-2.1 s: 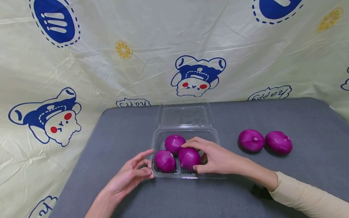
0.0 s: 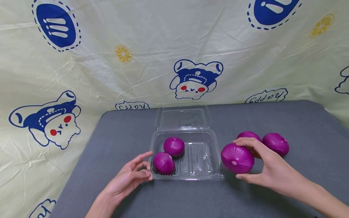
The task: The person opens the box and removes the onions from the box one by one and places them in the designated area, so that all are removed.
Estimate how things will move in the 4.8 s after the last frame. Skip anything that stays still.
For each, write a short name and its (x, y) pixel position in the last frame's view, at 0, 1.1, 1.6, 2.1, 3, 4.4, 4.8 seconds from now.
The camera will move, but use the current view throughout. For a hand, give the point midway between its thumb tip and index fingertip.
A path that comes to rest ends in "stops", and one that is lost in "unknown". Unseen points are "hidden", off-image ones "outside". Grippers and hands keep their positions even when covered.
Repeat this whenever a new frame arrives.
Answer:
purple onion: (237, 158) (282, 151) (299, 147) (308, 145) (307, 147) (301, 143) (302, 144)
right hand: (241, 161) (284, 150) (297, 147) (307, 142) (305, 144) (304, 136) (296, 134)

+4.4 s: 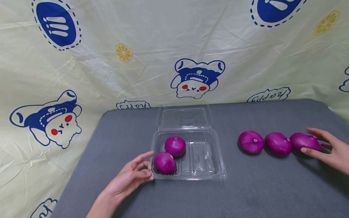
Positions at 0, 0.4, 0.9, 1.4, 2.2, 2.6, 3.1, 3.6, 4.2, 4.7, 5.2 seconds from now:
right hand: (307, 135) (299, 133) (266, 142) (229, 150) (201, 155) (192, 151) (184, 145) (181, 144) (182, 151) (182, 147) (183, 140)

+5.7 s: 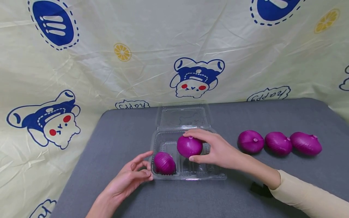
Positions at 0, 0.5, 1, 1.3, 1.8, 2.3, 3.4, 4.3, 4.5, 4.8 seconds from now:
purple onion: (190, 146) (205, 150) (224, 157) (236, 160) (248, 162) (258, 168) (261, 167) (257, 165) stops
right hand: (193, 146) (208, 153) (227, 160) (238, 162) (247, 163) (256, 168) (260, 164) (254, 159) (242, 161) (220, 164)

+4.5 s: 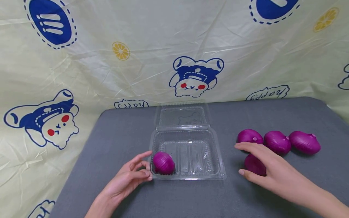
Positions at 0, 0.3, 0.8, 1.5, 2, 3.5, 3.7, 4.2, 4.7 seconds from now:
purple onion: (164, 163) (164, 163) (164, 163) (164, 163) (164, 163) (185, 157) (190, 157) (207, 156) (223, 159)
right hand: (242, 160) (220, 163) (197, 168) (175, 159) (168, 160) (186, 157) (192, 158) (209, 160) (225, 161)

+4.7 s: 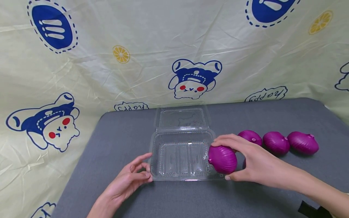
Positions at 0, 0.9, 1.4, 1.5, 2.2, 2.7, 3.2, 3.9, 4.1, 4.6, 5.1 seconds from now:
purple onion: (222, 159) (258, 158) (276, 160) (279, 160) (294, 165) (297, 170) (293, 169) (290, 168) stops
right hand: (224, 161) (258, 161) (276, 160) (280, 161) (295, 163) (296, 168) (294, 168) (292, 165) stops

